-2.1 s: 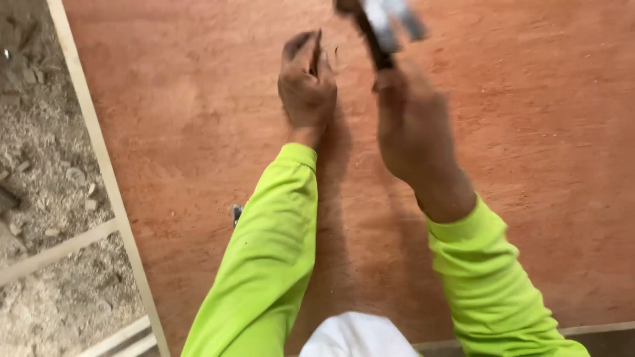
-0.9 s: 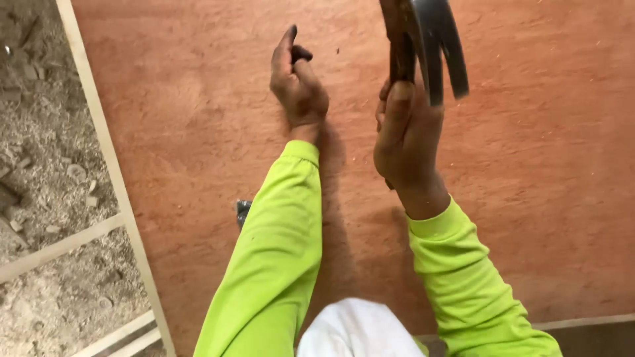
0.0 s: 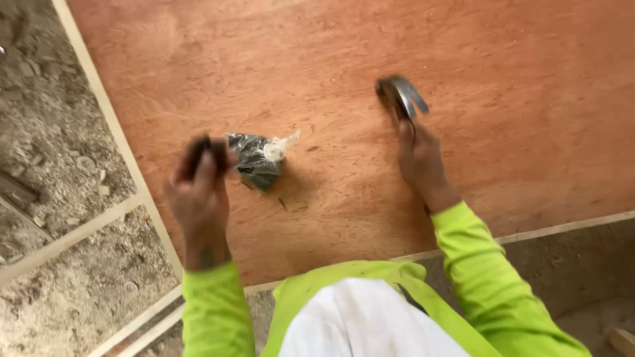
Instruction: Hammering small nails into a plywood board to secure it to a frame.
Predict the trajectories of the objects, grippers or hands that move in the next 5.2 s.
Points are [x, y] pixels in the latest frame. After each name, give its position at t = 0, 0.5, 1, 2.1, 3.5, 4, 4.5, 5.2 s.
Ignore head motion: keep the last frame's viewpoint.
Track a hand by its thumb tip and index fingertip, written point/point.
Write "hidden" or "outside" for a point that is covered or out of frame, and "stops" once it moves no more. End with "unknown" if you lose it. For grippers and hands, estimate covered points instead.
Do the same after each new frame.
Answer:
claw hammer: [403, 111] [432, 224] [439, 268] [373, 277] [383, 253] [382, 270] [374, 257] [385, 246]
handful of small dark nails: [211, 152] [270, 220] [331, 239] [337, 231] [278, 230] [286, 216] [299, 215] [325, 159]
left hand: [208, 151]/[209, 135] [270, 222]/[275, 213] [335, 238]/[336, 232] [346, 235]/[345, 230] [293, 219]/[282, 216] [290, 212]/[287, 210] [301, 211]/[298, 208] [330, 158]/[330, 154]
right hand: [403, 122]/[401, 129] [430, 235]/[426, 228] [438, 275]/[430, 274] [379, 293]/[375, 270] [381, 275]/[377, 262] [380, 286]/[375, 275] [375, 266]/[372, 255] [386, 260]/[382, 262]

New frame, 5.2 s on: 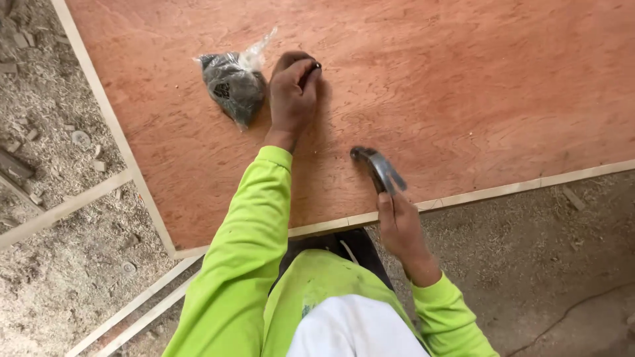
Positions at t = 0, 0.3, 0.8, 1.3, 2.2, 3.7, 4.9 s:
claw hammer: [382, 178] [391, 117] [345, 70] [361, 65] [340, 81] outside outside
handful of small dark nails: [310, 71] [310, 67] [310, 71] [279, 82] hidden outside outside
left hand: [316, 69]/[315, 65] [317, 64]/[315, 59] [316, 66]/[313, 60] [276, 88]/[279, 74] [217, 81]/[212, 78] outside outside
right hand: [383, 192]/[379, 200] [394, 139]/[381, 155] [352, 91]/[355, 108] [362, 106]/[359, 83] [345, 103]/[340, 97] [395, 10]/[384, 50] outside

